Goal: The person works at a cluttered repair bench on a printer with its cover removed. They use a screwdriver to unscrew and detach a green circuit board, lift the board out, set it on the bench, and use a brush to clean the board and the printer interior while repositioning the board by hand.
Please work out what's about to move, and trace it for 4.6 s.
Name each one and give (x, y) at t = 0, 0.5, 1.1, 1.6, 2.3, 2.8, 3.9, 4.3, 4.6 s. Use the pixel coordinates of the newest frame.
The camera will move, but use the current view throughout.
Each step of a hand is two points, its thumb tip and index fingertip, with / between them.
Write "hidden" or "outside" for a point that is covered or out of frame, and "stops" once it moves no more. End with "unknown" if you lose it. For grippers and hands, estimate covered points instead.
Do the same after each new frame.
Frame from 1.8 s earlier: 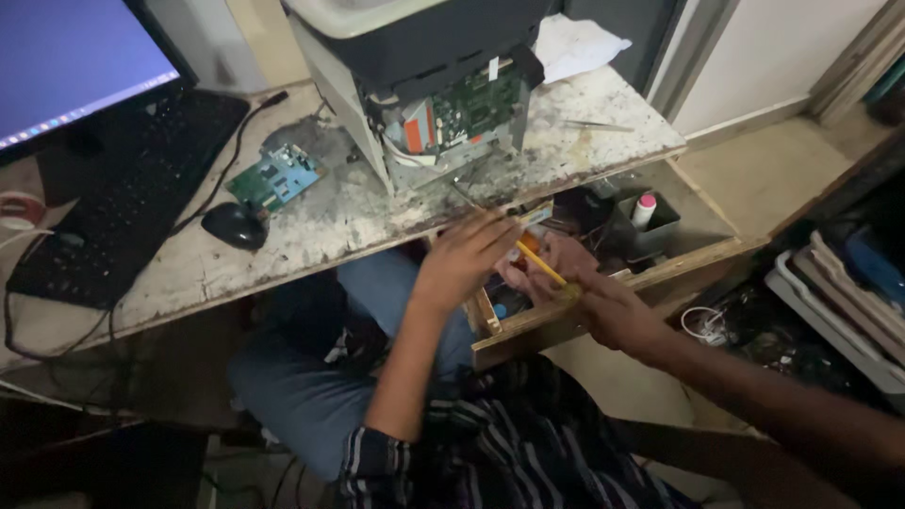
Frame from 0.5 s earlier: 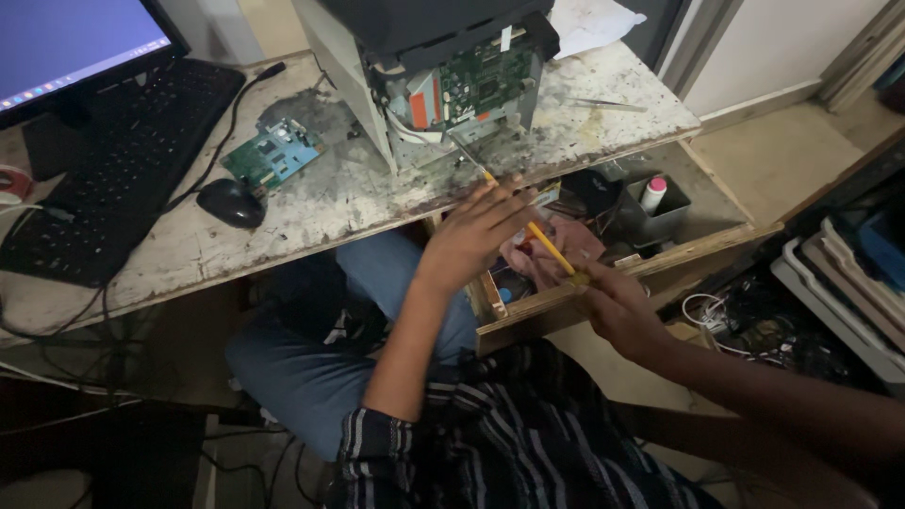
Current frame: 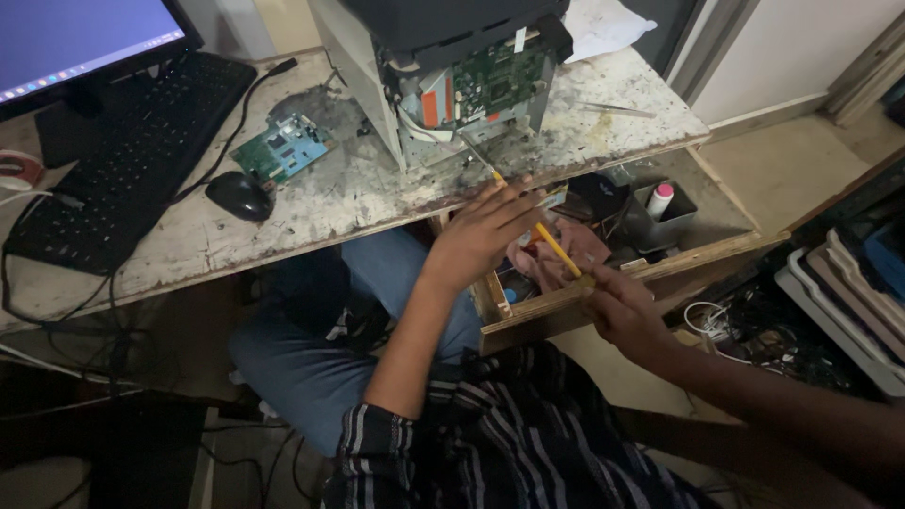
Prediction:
left hand: (508, 233)/(539, 210) (511, 235)/(537, 212) (511, 237)/(539, 214) (510, 234)/(537, 213) (507, 234)/(540, 213) (515, 237)/(538, 209) (518, 220)/(537, 198) (513, 230)/(531, 206) (505, 220)/(523, 192)
right hand: (587, 295)/(571, 284) (585, 298)/(573, 290) (589, 291)/(570, 282) (597, 286)/(578, 276) (594, 281)/(571, 278) (585, 282)/(579, 300) (600, 245)/(556, 240) (553, 281)/(562, 256) (574, 264)/(539, 266)

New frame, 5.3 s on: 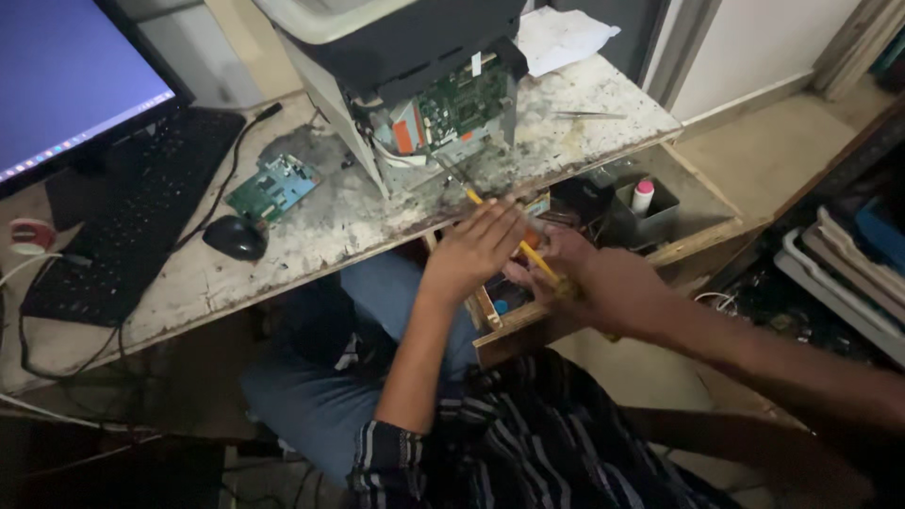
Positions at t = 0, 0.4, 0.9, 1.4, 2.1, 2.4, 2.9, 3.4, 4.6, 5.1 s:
long yellow screwdriver: (529, 252) (522, 244) (518, 249) (523, 239) (614, 189) (605, 189) (609, 187) stops
left hand: (501, 248)/(516, 219) (446, 196)/(444, 168) (429, 176)/(435, 151) (435, 175)/(441, 151) (389, 207)/(381, 193) (303, 206)/(297, 207) (302, 212)/(301, 210) (301, 214)/(303, 206) (324, 205)/(310, 180) (326, 177)/(328, 168)
right hand: (549, 289)/(541, 257) (539, 293)/(524, 260) (545, 292)/(525, 280) (554, 264)/(530, 276) (651, 226)/(643, 204) (647, 224)/(639, 206) (651, 222)/(643, 205) (642, 220)/(640, 197) (650, 217)/(645, 200) (650, 214)/(646, 199)

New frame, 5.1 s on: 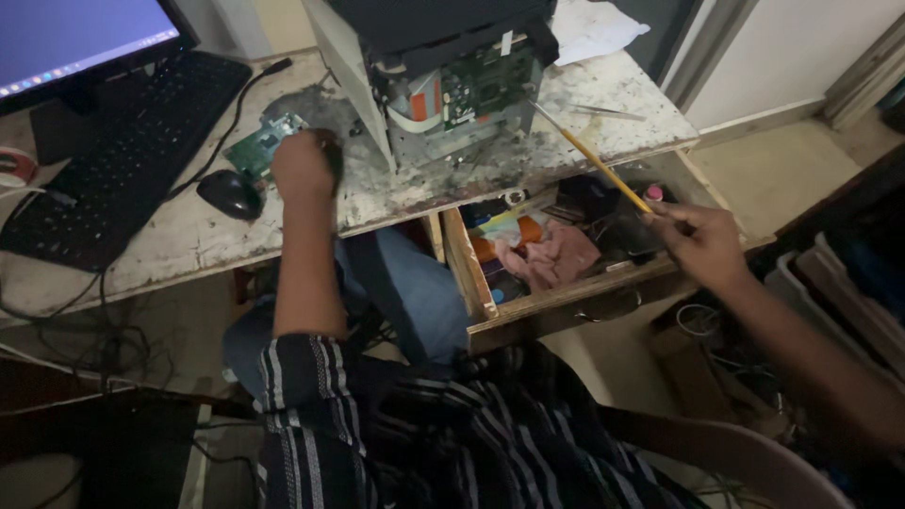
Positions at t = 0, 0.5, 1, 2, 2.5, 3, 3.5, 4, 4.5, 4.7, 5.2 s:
long yellow screwdriver: (618, 182) (615, 184) (619, 182) (617, 182) (617, 182) (617, 183) (616, 175) (619, 186) (636, 187) (632, 187) (628, 192)
left hand: (332, 143)/(335, 133) (203, 184)/(201, 181) (146, 227)/(139, 226) (152, 229)/(141, 221) (153, 230)/(142, 220) (147, 229)/(142, 221) (149, 227)/(142, 220) (132, 214)/(131, 215) (600, 188)/(636, 153) (598, 184)/(609, 170) (598, 186)/(613, 170)
right hand: (655, 221)/(654, 205) (651, 226)/(650, 213) (651, 220)/(653, 204) (651, 222)/(651, 206) (649, 222)/(651, 210) (650, 223)/(651, 208) (646, 206)/(636, 196) (641, 227)/(631, 212) (672, 254)/(662, 220) (659, 248)/(667, 193) (653, 222)/(642, 230)

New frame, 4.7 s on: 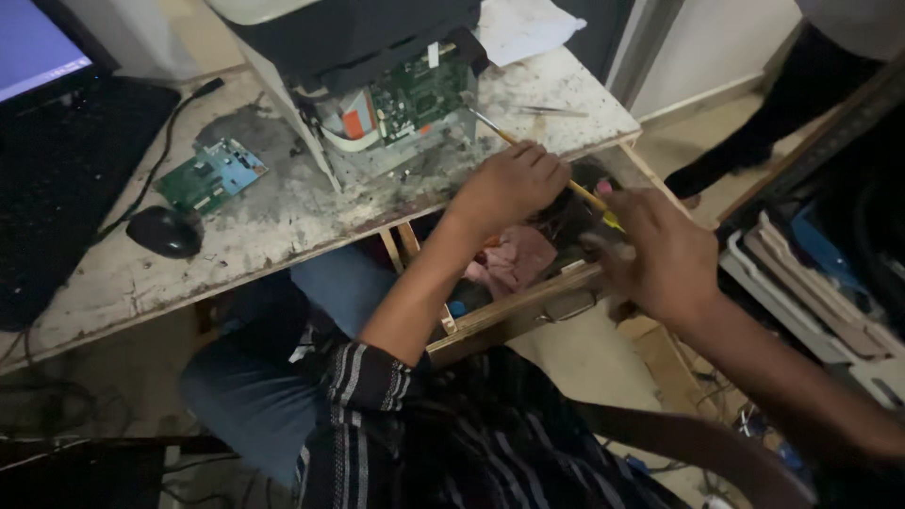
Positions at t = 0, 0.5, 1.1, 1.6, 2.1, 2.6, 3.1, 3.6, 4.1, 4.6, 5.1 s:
long yellow screwdriver: (577, 188) (576, 192) (573, 188) (563, 196) (651, 135) (523, 58) (497, 104) (490, 108) (492, 105) (499, 109) (499, 109)
left hand: (546, 185)/(554, 171) (546, 188)/(559, 171) (539, 180)/(549, 166) (514, 174)/(526, 159) (418, 173)/(420, 158) (434, 175)/(435, 164) (235, 272)/(218, 261) (308, 182)/(299, 181) (420, 153)/(373, 115) (404, 145)/(395, 132) (412, 149)/(401, 136)
right hand: (606, 248)/(608, 193) (601, 220)/(593, 228) (604, 236)/(615, 193) (610, 240)/(601, 208) (678, 163)/(677, 171) (529, 95)/(535, 64) (518, 127)/(518, 108) (506, 133)/(511, 110) (486, 110)/(485, 83) (483, 112)/(485, 105) (482, 114)/(483, 77)

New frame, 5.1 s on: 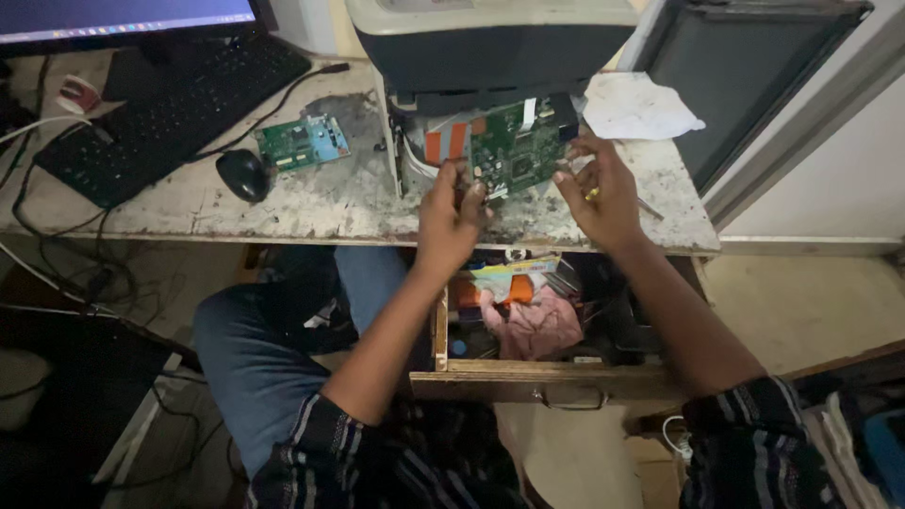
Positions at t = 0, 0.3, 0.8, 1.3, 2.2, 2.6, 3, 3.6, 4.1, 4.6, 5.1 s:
long yellow screwdriver: (585, 184) (585, 184) (585, 184) (585, 184) (585, 184) (585, 184) (585, 184) (585, 184) (585, 184) (584, 179) (679, 173)
large green circuit board: (518, 148) (528, 159) (516, 142) (512, 171) (501, 212) (492, 215) (487, 219) (476, 243) stops
grey flat ribbon cable: hidden hidden hidden (574, 125) (571, 155) stops
left hand: (478, 184)/(473, 169) (508, 205)/(489, 183) (471, 185)/(461, 150) (460, 202)/(455, 178) (468, 257)/(457, 230) (462, 256)/(453, 221) (455, 257)/(445, 222) (459, 279)/(416, 235) (471, 293)/(415, 236) (471, 293)/(418, 234) (471, 293)/(422, 233)
right hand: (559, 176)/(574, 143) (560, 169)/(573, 131) (562, 167)/(583, 121) (581, 128)/(596, 103) (578, 172)/(575, 193) (555, 203)/(540, 233) (539, 205)/(535, 233) (510, 273)/(517, 205) (545, 243)/(572, 224) (610, 211)/(626, 198) (779, 57)/(762, 62)

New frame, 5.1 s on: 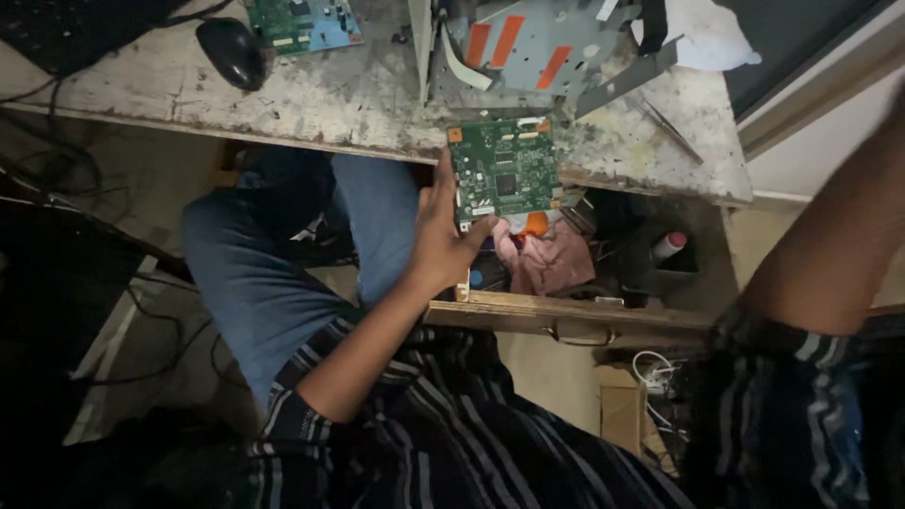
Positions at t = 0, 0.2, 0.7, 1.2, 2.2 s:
long yellow screwdriver: (744, 112) (823, 116) (566, 109) (563, 131) (542, 138)
right hand: outside outside (773, 25)/outside (704, 68)/(695, 7) (681, 91)/(704, 1)

